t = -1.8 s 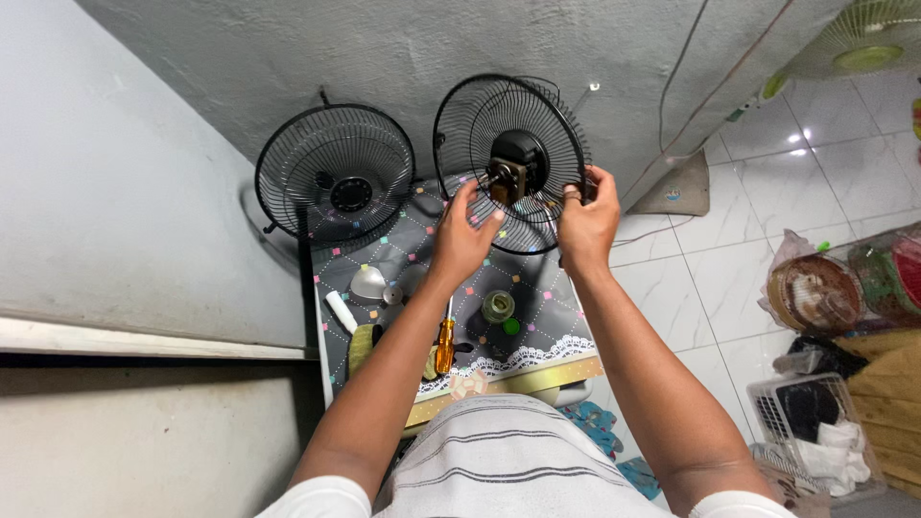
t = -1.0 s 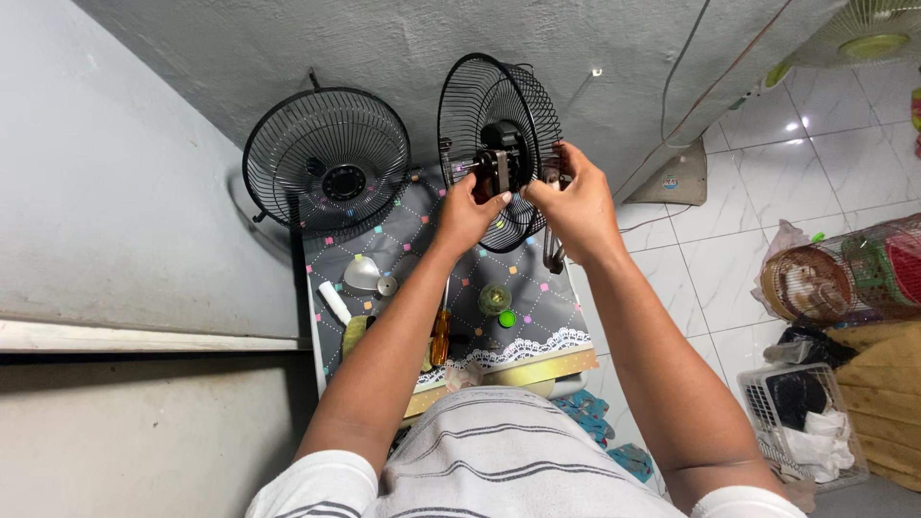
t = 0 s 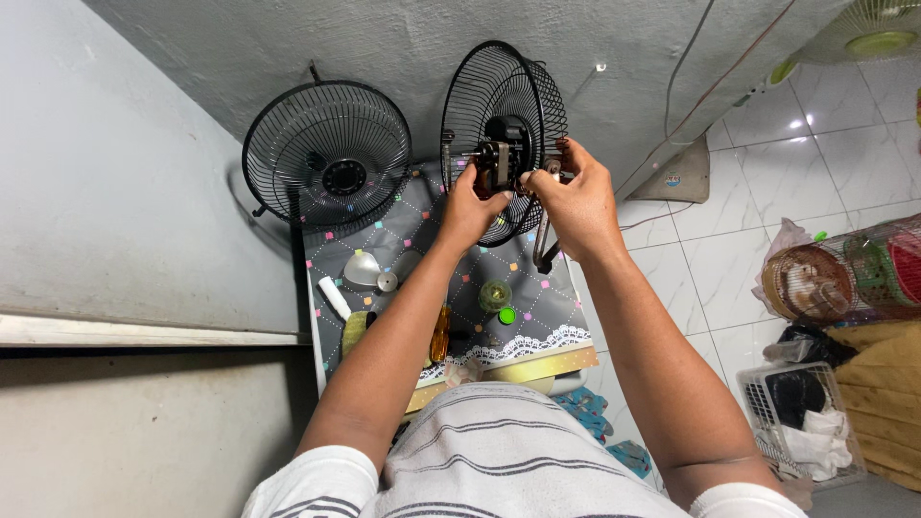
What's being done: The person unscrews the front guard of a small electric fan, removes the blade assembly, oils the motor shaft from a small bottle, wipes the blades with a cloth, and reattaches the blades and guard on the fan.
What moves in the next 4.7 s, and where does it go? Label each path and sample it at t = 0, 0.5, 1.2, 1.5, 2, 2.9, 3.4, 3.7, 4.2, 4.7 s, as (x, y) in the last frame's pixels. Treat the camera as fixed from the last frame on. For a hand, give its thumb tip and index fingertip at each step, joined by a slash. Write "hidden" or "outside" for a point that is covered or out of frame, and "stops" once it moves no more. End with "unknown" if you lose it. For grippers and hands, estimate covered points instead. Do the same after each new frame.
left hand: (509, 194)/(501, 166) (505, 187)/(473, 162) (517, 191)/(516, 162) (524, 180)/(523, 164) (515, 178)/(513, 173) (480, 171)/(479, 161) (474, 182)/(468, 168) (484, 174)/(476, 153) (512, 192)/(476, 148) (506, 189)/(477, 145)
right hand: (530, 173)/(536, 145) (533, 174)/(542, 145) (545, 175)/(562, 142) (539, 183)/(561, 144) (532, 191)/(554, 150) (538, 190)/(561, 148) (556, 187)/(570, 147) (578, 190)/(578, 148) (574, 206)/(575, 155) (583, 197)/(576, 149)

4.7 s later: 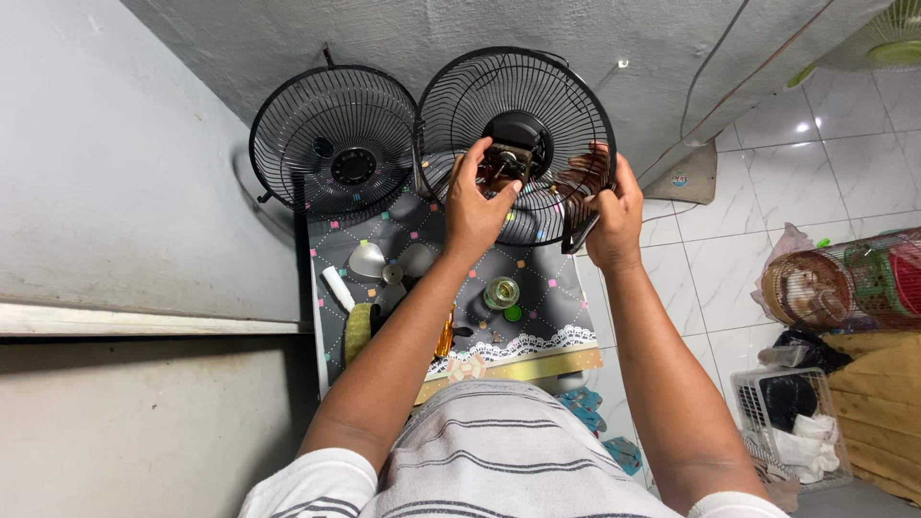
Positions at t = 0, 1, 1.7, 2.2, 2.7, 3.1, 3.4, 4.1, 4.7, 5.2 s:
black fan body with motor and rear guard: (514, 148) (513, 162) (489, 181) stops
small clear oil bottle: (501, 294) (501, 294) (501, 294) (501, 294) (501, 294) (501, 294) (501, 294) (500, 290) (503, 284) (517, 281)
green bottle cap: (512, 314) (512, 314) (512, 314) (512, 314) (512, 314) (512, 314) (512, 314) (512, 311) (546, 288) (545, 282)
left hand: (516, 184)/(489, 137) (513, 199)/(485, 156) (469, 213)/(468, 174) (461, 217)/(457, 177) (384, 227)/(380, 206) (371, 266)/(367, 249) (442, 270)/(438, 245) (501, 301)/(499, 260) (504, 296)/(500, 257) (516, 294)/(514, 253)
right hand: (595, 196)/(590, 146) (583, 173)/(581, 153) (553, 178)/(552, 160) (544, 188)/(551, 174) (575, 197)/(591, 168) (555, 228)/(568, 189) (563, 252)/(571, 220) (509, 319)/(517, 287) (540, 291)/(552, 269) (541, 282)/(551, 263)

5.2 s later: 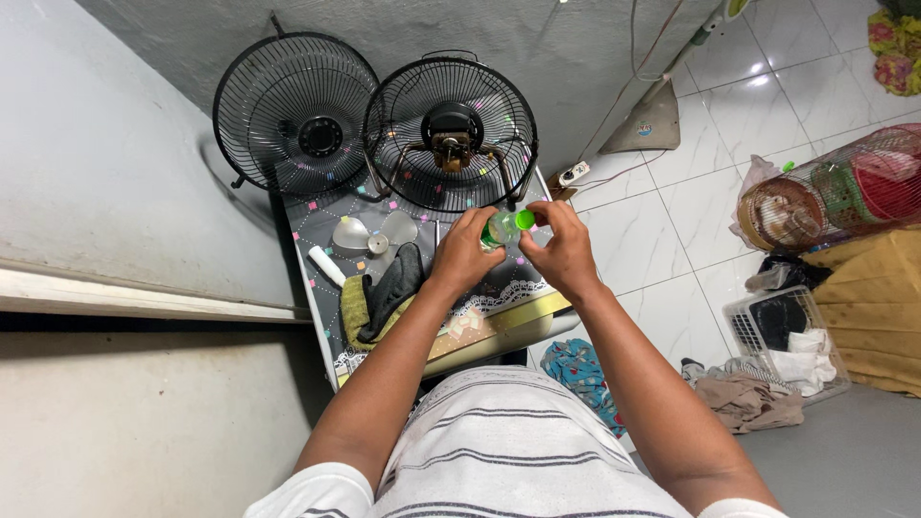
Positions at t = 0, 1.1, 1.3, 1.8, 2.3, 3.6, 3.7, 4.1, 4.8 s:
small clear oil bottle: (499, 229) (500, 230) (500, 231) (512, 234) (506, 232) (568, 172) (565, 147) (494, 100) (472, 101)
green bottle cap: (524, 219) (520, 223) (516, 225) (527, 226) (522, 222) (585, 147) (580, 122) (502, 75) (472, 76)
left hand: (502, 250)/(494, 211) (504, 252)/(497, 208) (503, 255)/(495, 210) (518, 255)/(511, 209) (510, 253)/(504, 208) (525, 220)/(513, 183) (508, 219)/(498, 189) (453, 225)/(443, 203) (437, 223)/(425, 203)
right hand: (524, 231)/(529, 210) (520, 234)/(514, 211) (519, 237)/(511, 213) (524, 211)/(545, 221) (511, 225)/(534, 218) (568, 157)/(588, 160) (564, 131)/(584, 134) (488, 87)/(508, 88) (458, 93)/(480, 86)

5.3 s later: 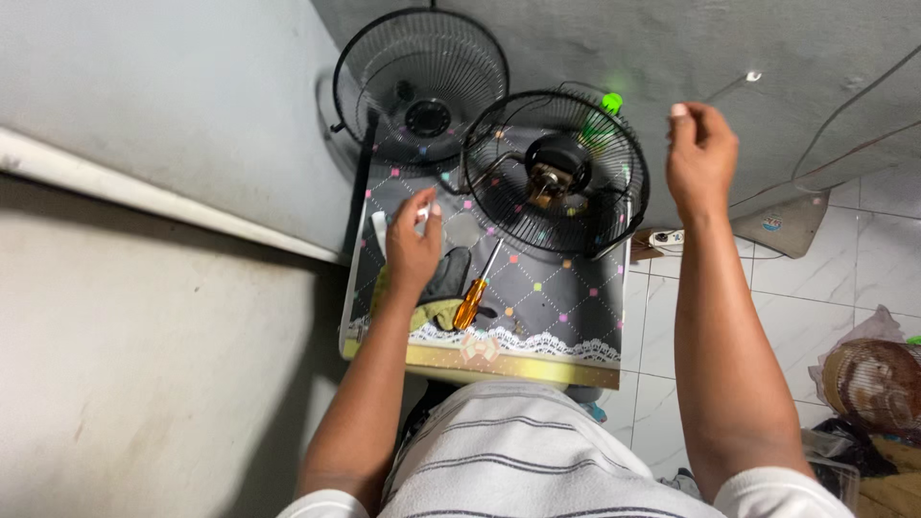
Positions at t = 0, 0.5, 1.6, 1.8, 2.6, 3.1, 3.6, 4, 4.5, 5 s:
yellow and dark grey cloth: (436, 292) (436, 292) (440, 292) (458, 284) (497, 305) (477, 324) stops
small white spray bottle: (380, 230) (380, 230) (380, 230) (390, 229) (399, 230) (462, 245) (525, 262) (535, 268) (527, 261) (521, 264)
left hand: (438, 208)/(431, 190) (400, 226)/(396, 209) (446, 258)/(459, 256) (407, 240)/(412, 219) (409, 232)/(404, 216) (469, 234)/(466, 224) (456, 222)/(446, 217) (464, 238)/(428, 219) (466, 238)/(448, 226) (465, 230)/(469, 196)
right hand: (674, 103)/(670, 105) (534, 202)/(556, 157) (462, 274)/(450, 255) (492, 250)/(479, 241) (517, 254)/(521, 248) (506, 265)/(518, 239) (522, 264)/(525, 246) (531, 272)/(533, 248) (524, 260)/(524, 239) (517, 263)/(522, 223)

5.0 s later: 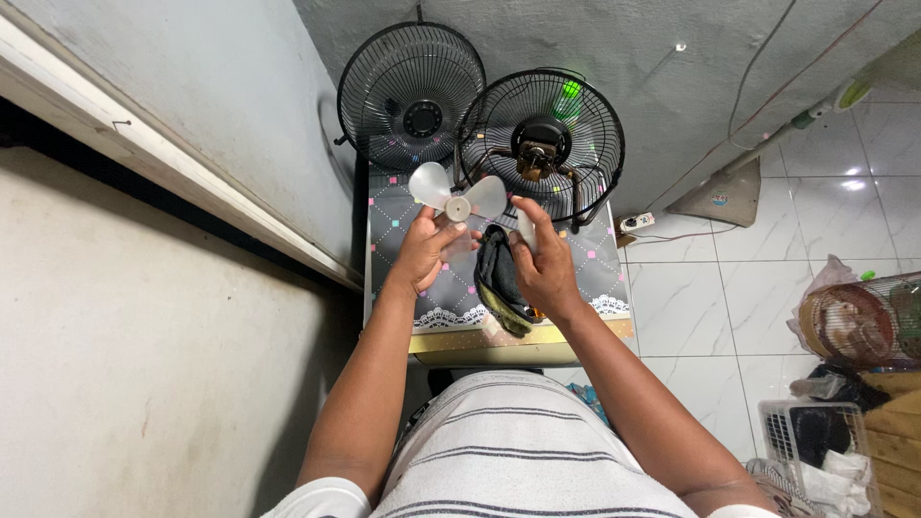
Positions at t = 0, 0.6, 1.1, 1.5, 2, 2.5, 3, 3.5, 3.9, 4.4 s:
yellow and dark grey cloth: (501, 282) (501, 282) (501, 282) (501, 282) (501, 282) (501, 282) (501, 282) (516, 267) (560, 255) (565, 216)
small white spray bottle: (527, 230) (526, 227) (513, 231) (502, 250) (507, 241) (466, 224) (466, 235) hidden hidden hidden
translucent three-blade fan propeller: (458, 209) (476, 222) (475, 220) (461, 201) (439, 206) (403, 222) (401, 223) (444, 208) (490, 209) (523, 229)
left hand: (464, 223)/(461, 195) (468, 241)/(471, 202) (458, 227)/(469, 197) (415, 193)/(450, 178) (389, 201)/(428, 184) (353, 221)/(393, 199) (356, 225)/(393, 206) (427, 206)/(439, 191) (475, 204)/(491, 181) (505, 224)/(530, 211)
right hand: (519, 239)/(518, 199) (516, 233)/(519, 195) (502, 239)/(504, 200) (495, 257)/(491, 226) (502, 247)/(497, 227) (454, 228)/(453, 214) (485, 236)/(486, 205) (540, 230)/(542, 238) (587, 229)/(592, 210) (545, 235)/(543, 206)

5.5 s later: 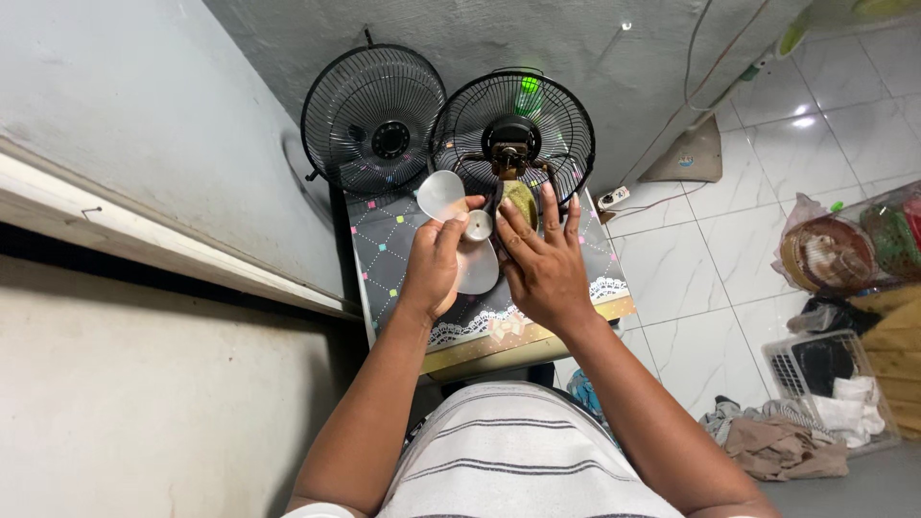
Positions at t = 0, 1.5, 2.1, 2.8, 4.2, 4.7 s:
yellow and dark grey cloth: (518, 209) (535, 216) (533, 282) (537, 224) (534, 187) (531, 176)
translucent three-blade fan propeller: (476, 226) (478, 228) (486, 247) (483, 229) (489, 207) (488, 200)
left hand: (462, 216)/(482, 204) (460, 222)/(477, 207) (482, 238)/(499, 240) (481, 213)/(499, 205) (479, 191)/(497, 180) (469, 186)/(488, 177)
right hand: (505, 258)/(497, 216) (514, 275)/(503, 226) (522, 264)/(492, 228) (526, 272)/(495, 223) (523, 235)/(504, 184) (515, 235)/(504, 183)

